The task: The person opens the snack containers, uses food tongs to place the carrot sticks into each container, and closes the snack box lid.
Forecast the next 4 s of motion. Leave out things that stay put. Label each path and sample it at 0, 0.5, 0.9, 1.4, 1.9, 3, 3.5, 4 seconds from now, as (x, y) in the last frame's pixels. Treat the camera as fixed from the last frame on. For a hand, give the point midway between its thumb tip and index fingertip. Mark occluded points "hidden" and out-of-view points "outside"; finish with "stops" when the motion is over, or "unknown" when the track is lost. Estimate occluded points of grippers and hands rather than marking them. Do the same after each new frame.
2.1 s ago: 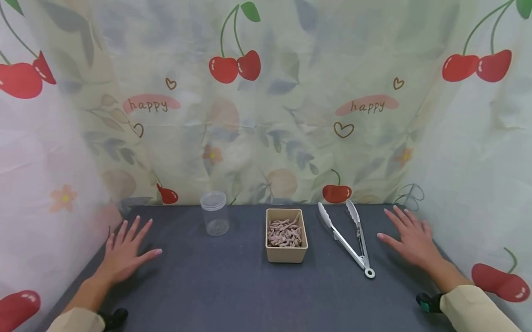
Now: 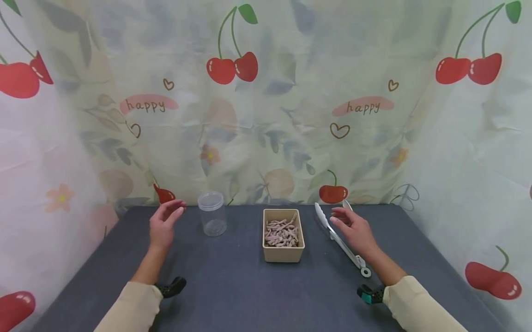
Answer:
clear plastic jar: (213, 219) (213, 219) (213, 219) (213, 219) (213, 218) (218, 220) (227, 223) (236, 228)
round clear plastic lid: (210, 200) (210, 200) (210, 200) (210, 200) (210, 200) (214, 201) (225, 203) (233, 210)
left hand: (184, 203) (192, 204) (201, 206) (209, 204) (213, 203) (219, 205) (228, 208) (235, 214)
right hand: (329, 213) (317, 215) (308, 219) (300, 224) (297, 228) stops

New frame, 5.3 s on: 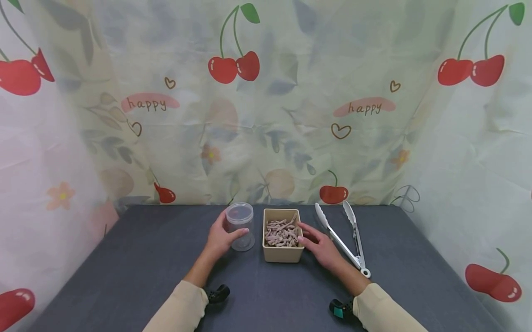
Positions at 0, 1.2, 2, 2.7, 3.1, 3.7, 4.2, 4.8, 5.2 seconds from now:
right hand: (297, 228) (296, 228) (291, 216) (269, 205) (256, 207) (242, 216) stops

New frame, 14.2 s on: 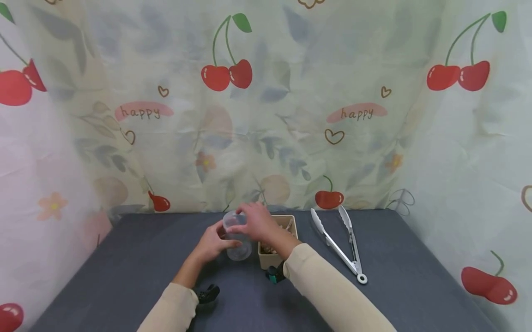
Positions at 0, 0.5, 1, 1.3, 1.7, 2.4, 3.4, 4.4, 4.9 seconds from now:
round clear plastic lid: (236, 220) (236, 219) (238, 215) (242, 214) (247, 219) (255, 238) (272, 284) (277, 291) (277, 292)
right hand: (234, 220) (235, 219) (236, 217) (239, 215) (245, 219) (253, 239) (270, 284) (275, 290) (283, 277)

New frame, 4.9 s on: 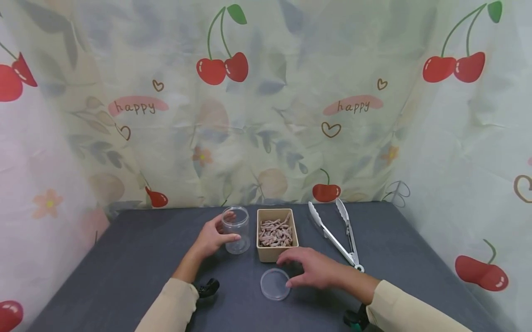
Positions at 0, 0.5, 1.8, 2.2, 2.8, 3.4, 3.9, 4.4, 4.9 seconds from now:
metal food tongs: (339, 236) (339, 236) (339, 236) (339, 236) (340, 237) (339, 237) (338, 233) (338, 232) (339, 223)
right hand: (282, 270) (288, 250) (327, 223) (334, 229) (340, 237) (343, 238) (346, 238) (352, 237) (354, 225)

